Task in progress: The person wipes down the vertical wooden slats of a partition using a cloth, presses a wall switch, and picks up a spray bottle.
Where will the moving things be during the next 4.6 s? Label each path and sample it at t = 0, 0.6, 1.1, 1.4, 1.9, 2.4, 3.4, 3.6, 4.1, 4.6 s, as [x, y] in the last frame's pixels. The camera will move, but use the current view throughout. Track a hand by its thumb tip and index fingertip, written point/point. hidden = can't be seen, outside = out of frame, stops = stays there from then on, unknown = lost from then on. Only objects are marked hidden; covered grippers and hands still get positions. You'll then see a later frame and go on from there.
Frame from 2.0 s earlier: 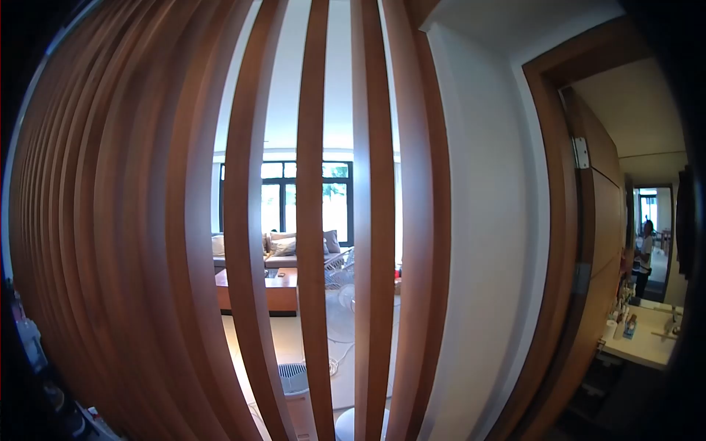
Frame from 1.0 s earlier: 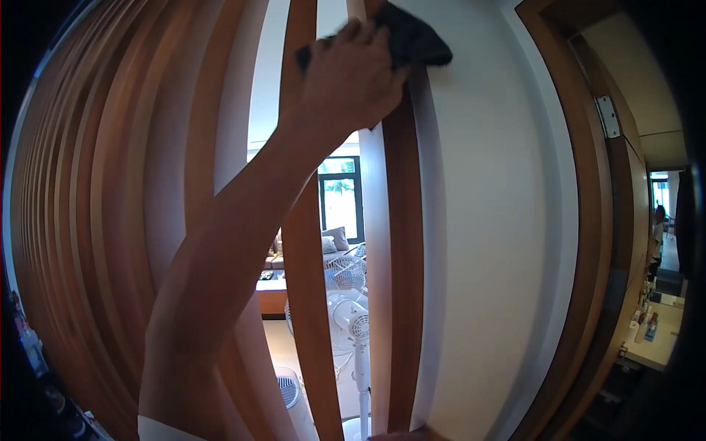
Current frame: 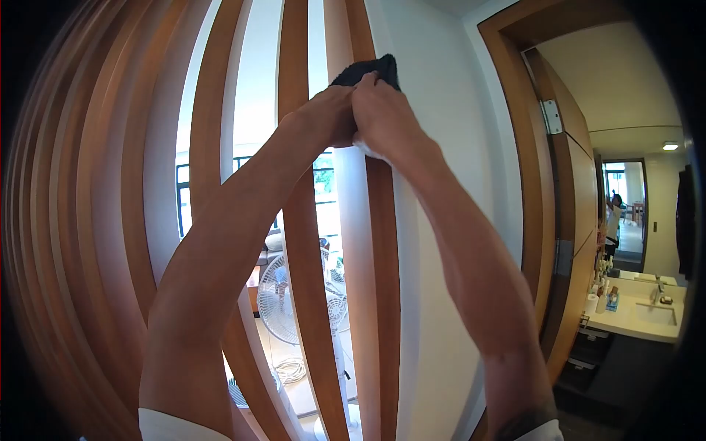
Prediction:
dark gray cloth: [370, 75] [379, 102] [385, 118] [387, 166] [393, 253] [394, 322] [400, 352] [399, 372] [396, 422] outside
left hand: [355, 130]/[361, 115] [335, 136]/[367, 105] [350, 146]/[374, 121] [352, 191]/[371, 175] [361, 282]/[382, 262] [371, 346]/[388, 330] [370, 370]/[392, 358] [376, 392]/[397, 379] [383, 439]/[397, 430] outside
right hand: [364, 131]/[368, 94] [364, 161]/[386, 111] [359, 166]/[370, 149] [366, 222]/[383, 189] [367, 314]/[390, 276] [373, 373]/[392, 340] [358, 380]/[394, 365] [358, 398]/[394, 386] outside/[396, 432] outside

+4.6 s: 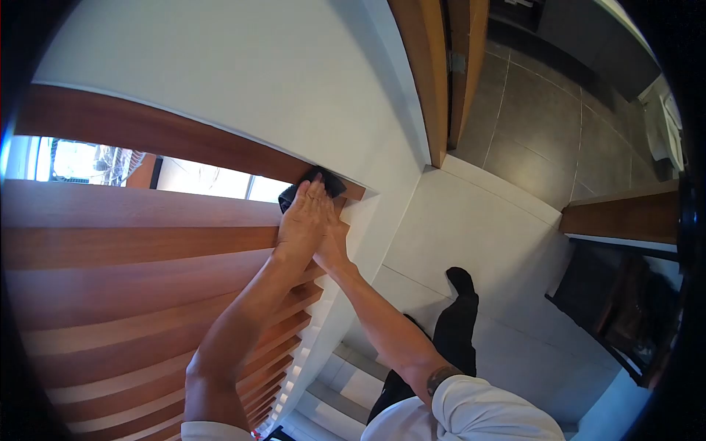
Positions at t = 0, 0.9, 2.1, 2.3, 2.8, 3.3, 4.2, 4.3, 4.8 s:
dark gray cloth: [314, 185] [348, 204] [268, 427] outside hidden hidden hidden hidden hidden
left hand: [318, 217]/[325, 188] [355, 221]/[359, 204] [270, 440]/[215, 425] outside/[183, 408] unknown
right hand: [304, 223]/[319, 190] [351, 217]/[364, 194] [287, 427]/[267, 403] outside/[184, 435] unknown

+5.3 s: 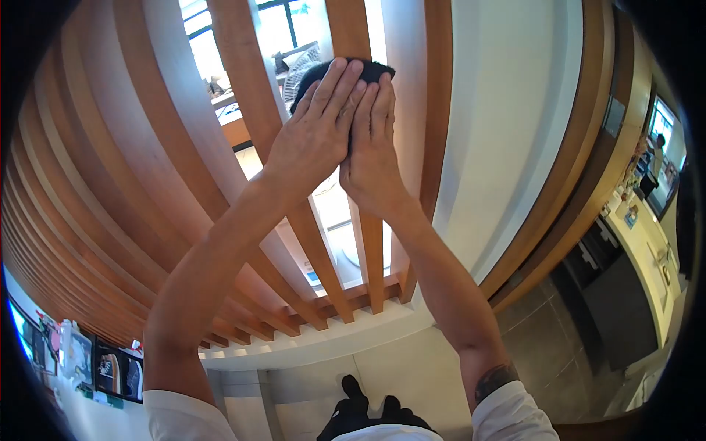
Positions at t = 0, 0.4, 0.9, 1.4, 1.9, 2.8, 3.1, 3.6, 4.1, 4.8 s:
dark gray cloth: [347, 82] [353, 154] [386, 210] [383, 272] [383, 298] [354, 324] [323, 379] [233, 322] hidden hidden
left hand: [338, 121]/[364, 81] [344, 185]/[368, 157] [365, 230]/[401, 215] [368, 289]/[393, 282] [370, 312]/[392, 306] [354, 343]/[351, 342] [316, 379]/[316, 372] [290, 349]/[294, 343] unknown
right hand: [351, 137]/[371, 85] [337, 193]/[377, 160] [338, 227]/[403, 222] [357, 285]/[391, 282] [367, 307]/[392, 304] [350, 348]/[348, 348] [314, 380]/[318, 372] [292, 358]/[291, 345] unknown

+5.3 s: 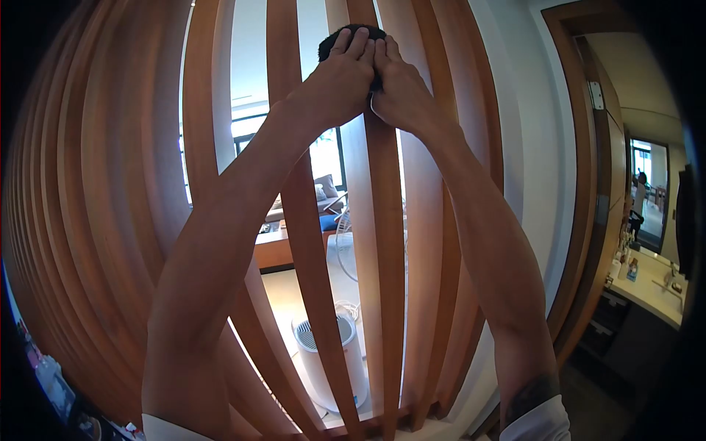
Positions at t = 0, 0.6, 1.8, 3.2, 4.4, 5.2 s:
dark gray cloth: [353, 46] [359, 125] [382, 284] [399, 388] [400, 422] outside
left hand: [341, 87]/[379, 42] [365, 168]/[385, 128] [374, 321]/[404, 295] [385, 406]/[407, 394] [384, 434]/[404, 426] outside
right hand: [372, 90]/[380, 42] [381, 179]/[391, 124] [380, 324]/[407, 292] [382, 407]/[410, 394] [382, 433]/[407, 423] outside

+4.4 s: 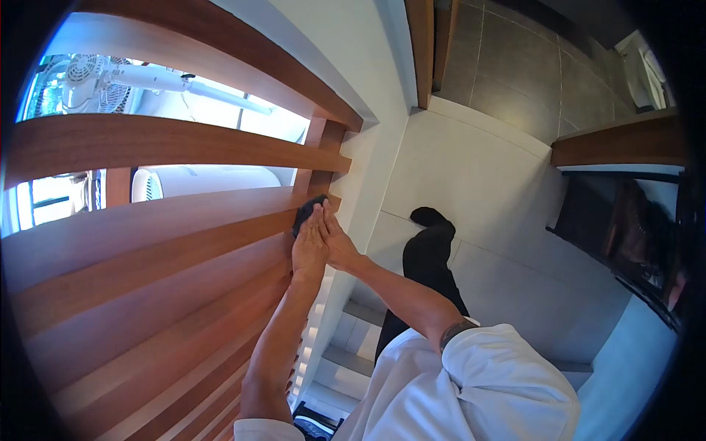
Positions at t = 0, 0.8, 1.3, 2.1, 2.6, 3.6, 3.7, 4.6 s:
dark gray cloth: [311, 212] [353, 231] [381, 296] [508, 251] [555, 258] [594, 248] [588, 242] [581, 176]
left hand: [316, 238]/[320, 210] [351, 236]/[351, 229] [393, 290]/[385, 280] [372, 326]/[369, 327] [401, 190]/[401, 187] [551, 63]/[546, 63] [566, 61]/[561, 62] unknown
right hand: [310, 244]/[317, 206] [357, 245]/[353, 237] [385, 303]/[368, 284] [501, 232]/[504, 230] [559, 237]/[558, 246] [609, 244]/[595, 253] [603, 236]/[590, 247] [593, 176]/[584, 203]

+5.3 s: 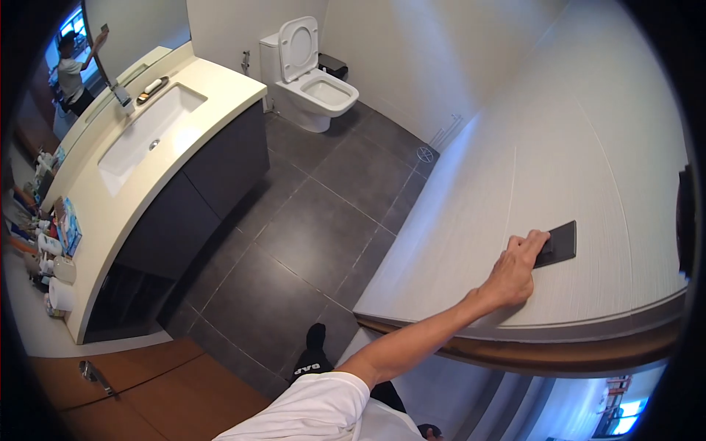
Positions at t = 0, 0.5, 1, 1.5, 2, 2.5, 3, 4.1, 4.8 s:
left hand: [520, 268]/[543, 235] [497, 272]/[506, 238] [369, 384]/[364, 382] [450, 398]/[449, 396] [492, 414]/[491, 413] outside outside unknown

